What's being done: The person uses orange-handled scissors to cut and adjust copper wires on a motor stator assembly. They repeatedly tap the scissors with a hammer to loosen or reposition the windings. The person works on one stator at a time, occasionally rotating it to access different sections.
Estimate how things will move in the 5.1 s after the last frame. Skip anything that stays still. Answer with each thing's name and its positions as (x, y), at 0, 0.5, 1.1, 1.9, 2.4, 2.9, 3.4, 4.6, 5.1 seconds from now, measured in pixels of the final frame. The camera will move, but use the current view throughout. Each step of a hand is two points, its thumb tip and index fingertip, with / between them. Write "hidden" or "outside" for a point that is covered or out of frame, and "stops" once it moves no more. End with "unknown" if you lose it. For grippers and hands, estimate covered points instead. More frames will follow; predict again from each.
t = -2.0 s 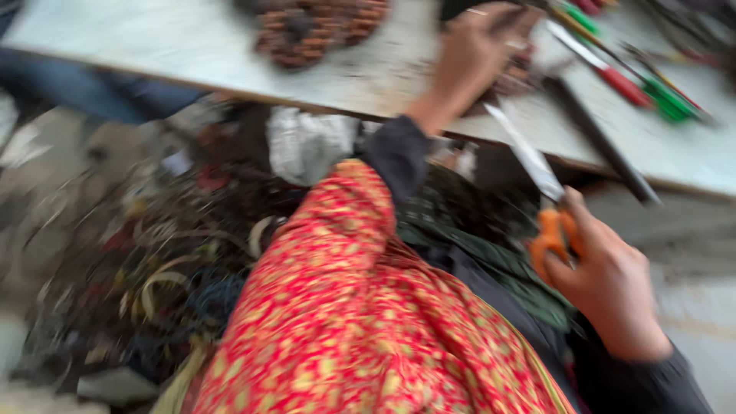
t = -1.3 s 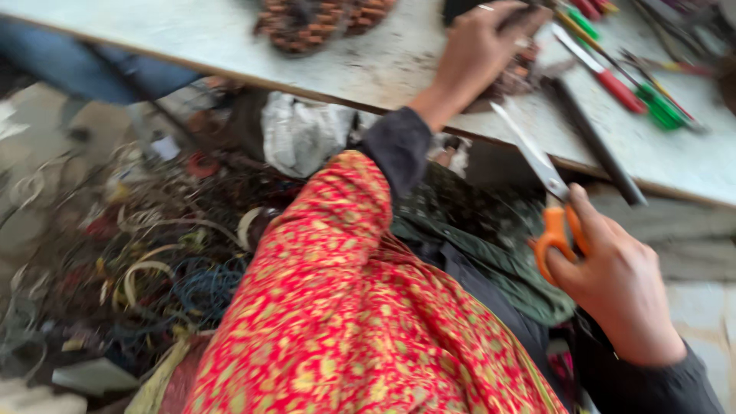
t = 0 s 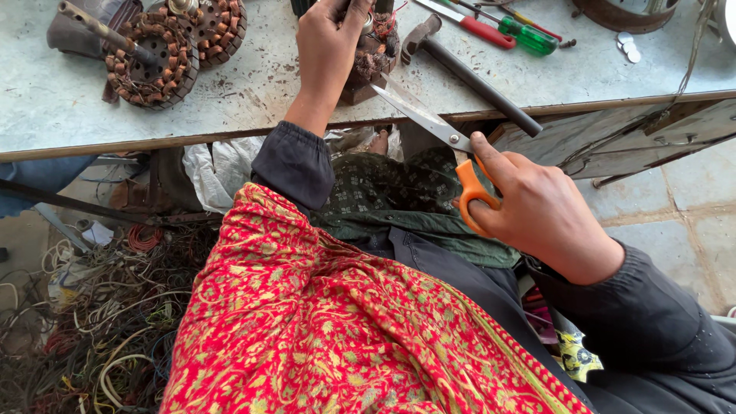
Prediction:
orange-handled scissors: (453, 139) (452, 137) (431, 152) (446, 146) (399, 149) (401, 147) (398, 150) (435, 134) (419, 145)
left hand: outside outside outside/(369, 6) outside/(369, 7) outside/(373, 10) (359, 5)/(367, 23) (364, 2)/(379, 28) (359, 9)/(390, 8) (367, 7)/(388, 24)
right hand: (471, 202)/(476, 132) (468, 199)/(473, 129) (435, 203)/(444, 149) (470, 176)/(454, 167) (404, 200)/(407, 158) (417, 197)/(406, 162) (391, 195)/(393, 173) (438, 177)/(435, 157) (419, 187)/(422, 183)

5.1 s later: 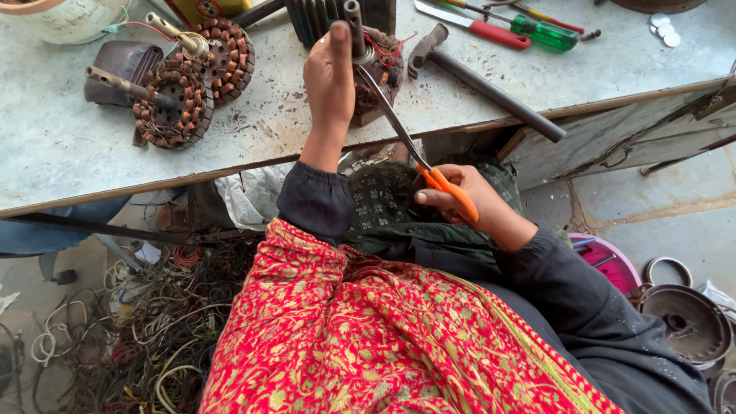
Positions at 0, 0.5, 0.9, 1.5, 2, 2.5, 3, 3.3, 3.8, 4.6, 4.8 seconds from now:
orange-handled scissors: (416, 156) (405, 150) (399, 142) (405, 148) (407, 145) (403, 146) (401, 135) (402, 139) (423, 177) stops
left hand: (343, 36)/(372, 45) (361, 39)/(374, 45) (364, 47)/(368, 31) (383, 54)/(372, 31) (387, 55)/(373, 31) (383, 51)/(372, 33) (381, 52)/(373, 32) (383, 47)/(373, 28) (352, 32)/(344, 6) (352, 94)/(350, 80) (358, 84)/(340, 58)
right hand: (419, 198)/(424, 193) (417, 172)/(394, 190) (399, 170)/(396, 191) (403, 176)/(403, 189) (404, 168)/(412, 174) (422, 170)/(414, 187) (406, 156)/(401, 162) (405, 162)/(411, 171) (452, 211)/(405, 201) (446, 217)/(423, 204) (447, 210)/(424, 207)

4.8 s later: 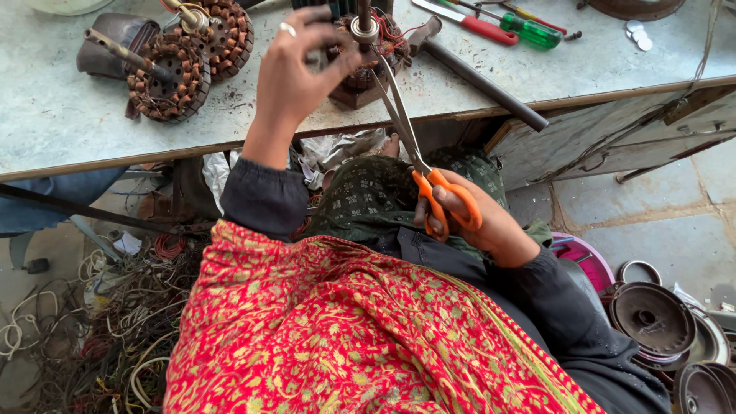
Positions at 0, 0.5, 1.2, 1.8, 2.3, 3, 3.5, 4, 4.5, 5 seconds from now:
orange-handled scissors: (419, 161) (418, 144) (433, 160) (423, 156) (415, 144) (415, 145) (421, 133) (425, 129) (408, 159) (399, 161)
left hand: (357, 63)/(341, 38) (374, 13)/(379, 21) (368, 10)/(377, 9) (383, 7)/outside (391, 19)/outside (384, 20)/(368, 6) (377, 2)/(365, 2) outside/(365, 7) outside/(357, 17) outside/(356, 16)
right hand: (441, 189)/(418, 189) (459, 155)/(428, 168) (456, 200)/(438, 173) (451, 175)/(429, 174) (451, 155)/(415, 153) (446, 154)/(411, 154) (463, 134)/(435, 169) (436, 128)/(426, 131) (406, 197)/(407, 164) (403, 196)/(394, 166)

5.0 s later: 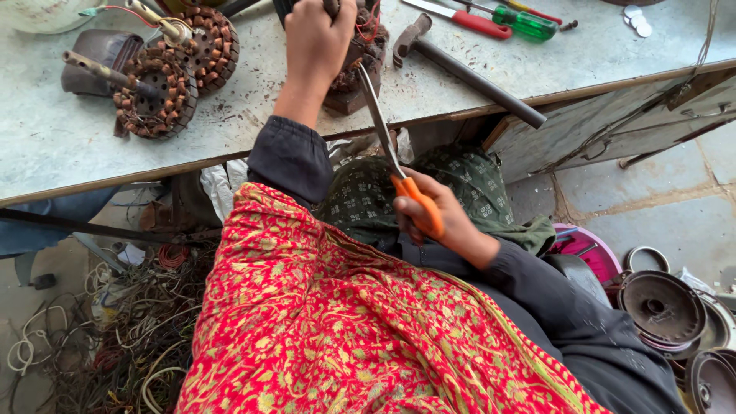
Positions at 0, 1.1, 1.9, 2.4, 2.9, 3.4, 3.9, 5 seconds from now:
orange-handled scissors: (394, 164) (405, 165) (419, 153) (417, 147) (429, 131) (426, 132) (433, 133) (413, 136)
left hand: outside/(342, 17) (369, 2)/(358, 11) outside/(356, 13) (362, 3)/(355, 5) (370, 2)/(360, 14) outside/(357, 13) outside/(356, 15) outside/(360, 18)
right hand: (400, 201)/(390, 170) (409, 205)/(405, 175) (415, 190)/(418, 159) (437, 161)/(433, 185) (419, 161)/(437, 172) (452, 128)/(449, 187) (426, 164)/(425, 158) (416, 142)/(429, 180)

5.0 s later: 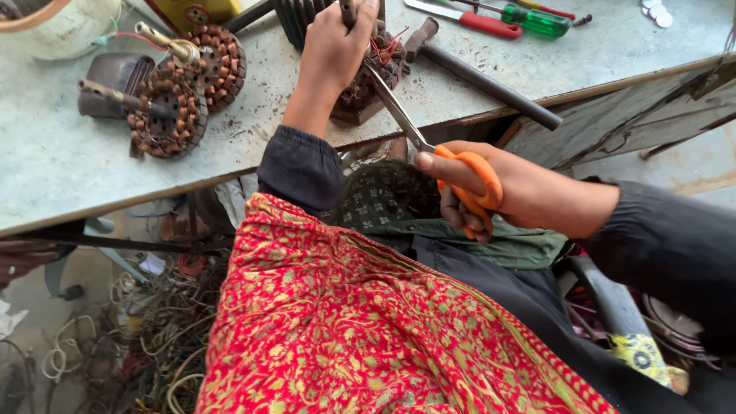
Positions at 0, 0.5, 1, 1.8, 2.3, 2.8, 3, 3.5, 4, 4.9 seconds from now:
orange-handled scissors: (422, 145) (430, 133) (423, 148) (356, 188) (282, 167) (251, 161) (256, 163) (256, 150) (262, 158) (262, 153)
dark-handled hammer: (477, 80) (477, 80) (477, 80) (477, 80) (464, 88) (455, 52) (453, 83) (365, 77) (407, 68) (439, 56)
copper-wound stator with shaft: (370, 64) (376, 68) (372, 70) (341, 95) stops
left hand: outside/(363, 24) (370, 4)/(369, 30) (373, 11)/(366, 27) (387, 249)/(350, 212) (242, 196)/(235, 173) (200, 178)/(202, 162) (202, 188)/(201, 162) (201, 172)/(209, 169) (205, 176)/(215, 174) (202, 175)/(212, 175)
right hand: (425, 152)/(440, 189) (416, 146)/(463, 190) (407, 174)/(433, 191) (355, 214)/(336, 187) (444, 128)/(456, 81) (470, 89)/(472, 85) (447, 135)/(449, 99) (390, 131)/(367, 86) (423, 130)/(415, 85) (430, 114)/(422, 83)

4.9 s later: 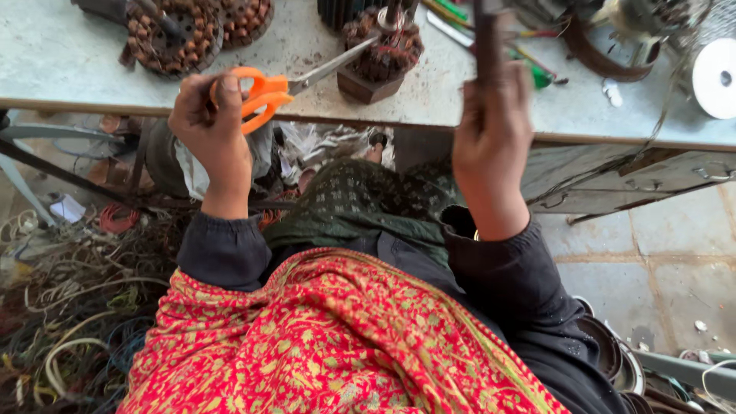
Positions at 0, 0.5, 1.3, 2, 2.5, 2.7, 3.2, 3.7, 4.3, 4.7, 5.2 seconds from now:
orange-handled scissors: (293, 86) (296, 86) (303, 88) (305, 93) (305, 94) (309, 92) (306, 98) (315, 98) (314, 81) (321, 82) (331, 89)
dark-handled hammer: (488, 46) (478, 61) (494, 82) (448, 78) (471, 96) (406, 77) (406, 79) (423, 73) (497, 97) (471, 85) (472, 77)
left hand: (230, 84)/(234, 91) (230, 85)/(236, 92) (235, 91)/(237, 90) (238, 91)/(240, 102) (240, 98)/(237, 100) (243, 95)/(239, 96) (243, 97)/(240, 98) (247, 93)/(251, 101) (245, 84)/(244, 88) (259, 86)/(256, 100) (296, 102)/(283, 96)
right hand: (473, 87)/(484, 51) (456, 88)/(478, 46) (470, 88)/(481, 50) (455, 108)/(453, 83) (470, 96)/(474, 78) (426, 120)/(423, 74) (426, 117)/(432, 71) (458, 108)/(464, 70) (481, 88)/(479, 79) (470, 81)/(474, 64) (473, 86)/(483, 55)

